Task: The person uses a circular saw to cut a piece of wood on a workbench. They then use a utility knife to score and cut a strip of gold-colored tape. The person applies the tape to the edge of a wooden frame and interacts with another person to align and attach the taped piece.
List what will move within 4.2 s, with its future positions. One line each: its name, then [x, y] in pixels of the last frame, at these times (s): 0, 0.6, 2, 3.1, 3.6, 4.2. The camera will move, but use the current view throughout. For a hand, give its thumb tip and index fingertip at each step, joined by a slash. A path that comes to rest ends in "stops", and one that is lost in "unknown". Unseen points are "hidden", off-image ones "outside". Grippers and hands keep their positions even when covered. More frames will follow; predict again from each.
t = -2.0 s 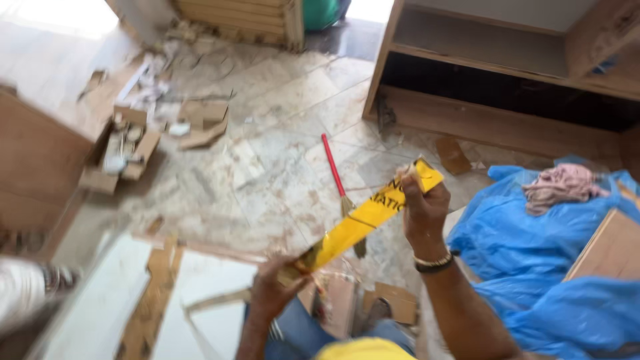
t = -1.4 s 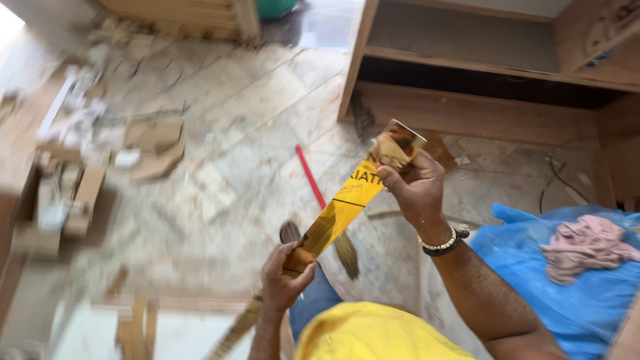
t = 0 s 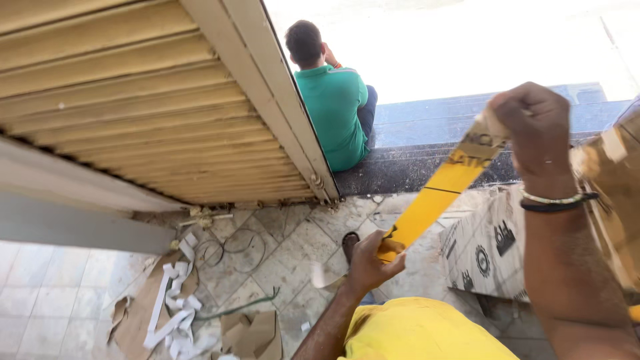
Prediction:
gold strip with peeling printed film: [428, 207] [540, 124] outside outside outside hidden
left hand: [403, 254]/[391, 243] [484, 123]/[476, 122] outside [624, 89]/[637, 93] outside outside
right hand: [502, 97]/[500, 107] [610, 47]/[610, 54] outside outside unknown

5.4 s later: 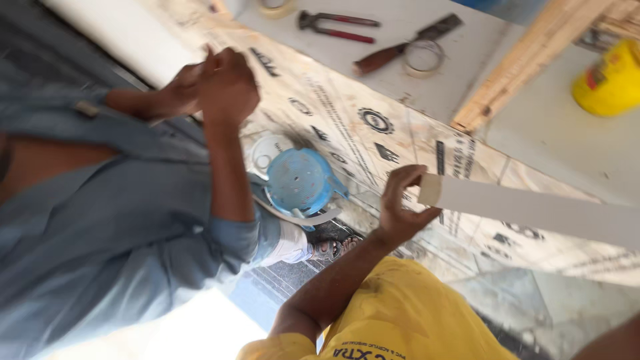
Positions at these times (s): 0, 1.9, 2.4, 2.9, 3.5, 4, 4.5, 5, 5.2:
gold strip with peeling printed film: hidden [226, 126] [258, 123] [284, 131] [392, 191] [426, 218] [356, 239] [356, 243] [442, 228]
gold strip with white backing: [560, 213] hidden hidden [505, 232] [481, 147] [547, 171] [547, 180] [564, 172] [567, 163]
left hand: [440, 200]/[420, 166] [230, 127]/[216, 111] [256, 99]/[247, 97] [276, 100]/[269, 107] [422, 158]/[405, 161] [460, 182]/[458, 175] [478, 206]/[458, 188] [469, 190]/[467, 191] [468, 206]/[460, 205]

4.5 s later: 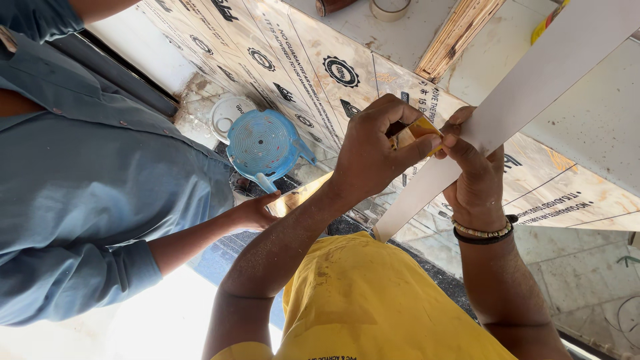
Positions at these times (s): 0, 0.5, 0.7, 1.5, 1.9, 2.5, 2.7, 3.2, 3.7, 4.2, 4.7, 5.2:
gold strip with peeling printed film: [315, 187] [316, 192] [405, 174] [426, 177] [475, 142] [437, 177] [431, 167] [420, 181] [420, 177] [426, 171] [434, 155] [429, 170]
gold strip with white backing: [500, 115] [517, 106] [519, 100] [562, 148] [539, 137] [534, 116] [509, 119] [507, 117] [517, 122] [512, 119] [514, 111] [514, 107]
left hand: [434, 142]/[416, 127] [426, 127]/[425, 130] [426, 145]/[418, 146] [414, 153]/[407, 147] [480, 157]/[449, 180] [449, 155]/[446, 160] [422, 173]/[421, 174] [401, 195]/[402, 192] [390, 201]/[385, 204] [405, 188]/[410, 178] [436, 169]/[440, 156] [443, 149]/[433, 152]
right hand: [446, 141]/[457, 121] [452, 146]/[462, 124] [439, 159]/[451, 136] [531, 148]/[542, 135] [513, 132]/[523, 126] [502, 103]/[518, 96] [479, 106]/[499, 101] [482, 102]/[499, 96] [492, 116]/[510, 106] [486, 111]/[503, 107] [487, 105]/[500, 99] [492, 99]/[498, 93]

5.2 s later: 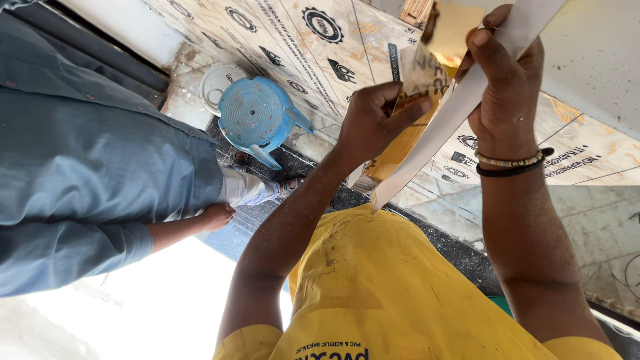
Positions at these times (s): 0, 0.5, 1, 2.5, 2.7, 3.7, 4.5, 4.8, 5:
gold strip with peeling printed film: [410, 130] [401, 122] [365, 105] [419, 185] [406, 186] [312, 187] [287, 193] [298, 195] [299, 185]
gold strip with white backing: [505, 48] [518, 94] [537, 104] [434, 47] [490, 94] [415, 95] outside outside [369, 1]
left hand: [425, 104]/[416, 109] [410, 53]/[389, 93] [360, 39]/[347, 78] [414, 177]/[408, 178] [410, 182]/[407, 185] [312, 175]/[316, 172] [284, 191]/[290, 187] [299, 197]/[303, 192] [299, 192]/[303, 188]
right hand: [479, 40]/[487, 32] [513, 79]/[511, 71] [544, 89]/[531, 77] [435, 107]/[461, 85] [478, 140]/[494, 131] [425, 114]/[425, 116] outside outside outside

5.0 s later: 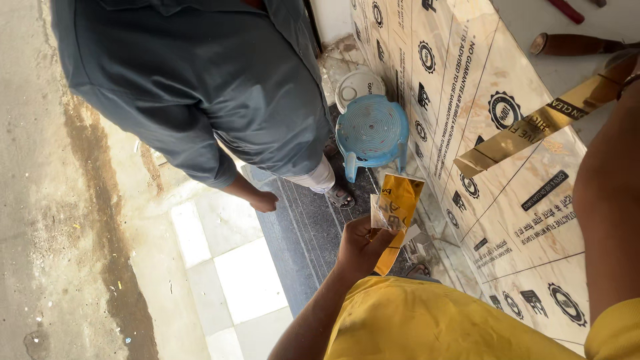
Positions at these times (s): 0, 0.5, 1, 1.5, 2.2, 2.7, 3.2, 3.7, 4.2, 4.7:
gold strip with peeling printed film: [395, 226] [437, 225] outside outside outside outside outside outside outside outside
left hand: [392, 232]/[395, 230] [431, 230]/[432, 231] outside outside outside outside outside outside outside outside
right hand: [581, 8]/[588, 4] [503, 205]/[492, 176] outside outside unknown

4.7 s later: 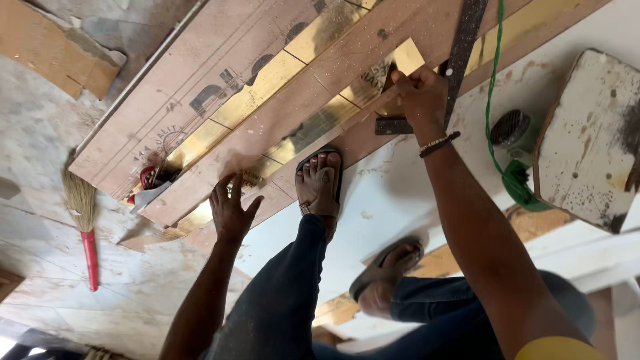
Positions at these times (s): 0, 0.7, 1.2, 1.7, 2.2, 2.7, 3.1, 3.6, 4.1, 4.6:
gold strip with peeling printed film: [310, 132] [297, 142] [305, 136] [295, 151] stops
black metal try square: [455, 70] [447, 77] [451, 84] [379, 80] [380, 78] [384, 86] [381, 72] [381, 78] [383, 80] [395, 94]
green circular saw with wooden base: [575, 145] [575, 145] [575, 145] [575, 145] [575, 145] [575, 145] [581, 147] [596, 118] [549, 105] [495, 121]
left hand: [258, 197]/[238, 172] [261, 199]/[241, 181] [277, 182]/[263, 164] [382, 152]/[350, 102] [375, 135]/[377, 92] [396, 144]/[385, 100] [394, 134]/[394, 102] [390, 141]/[385, 103] [378, 139]/[384, 101] [387, 136]/[384, 100]
right hand: [395, 75]/[401, 85] [424, 124]/[449, 117] [439, 125]/[454, 117] [404, 113]/[408, 104] [396, 101]/[399, 95] [433, 117]/[427, 116] [525, 187]/[517, 179] [611, 177]/[601, 165] [572, 132]/[575, 120] [554, 166]/[503, 149]

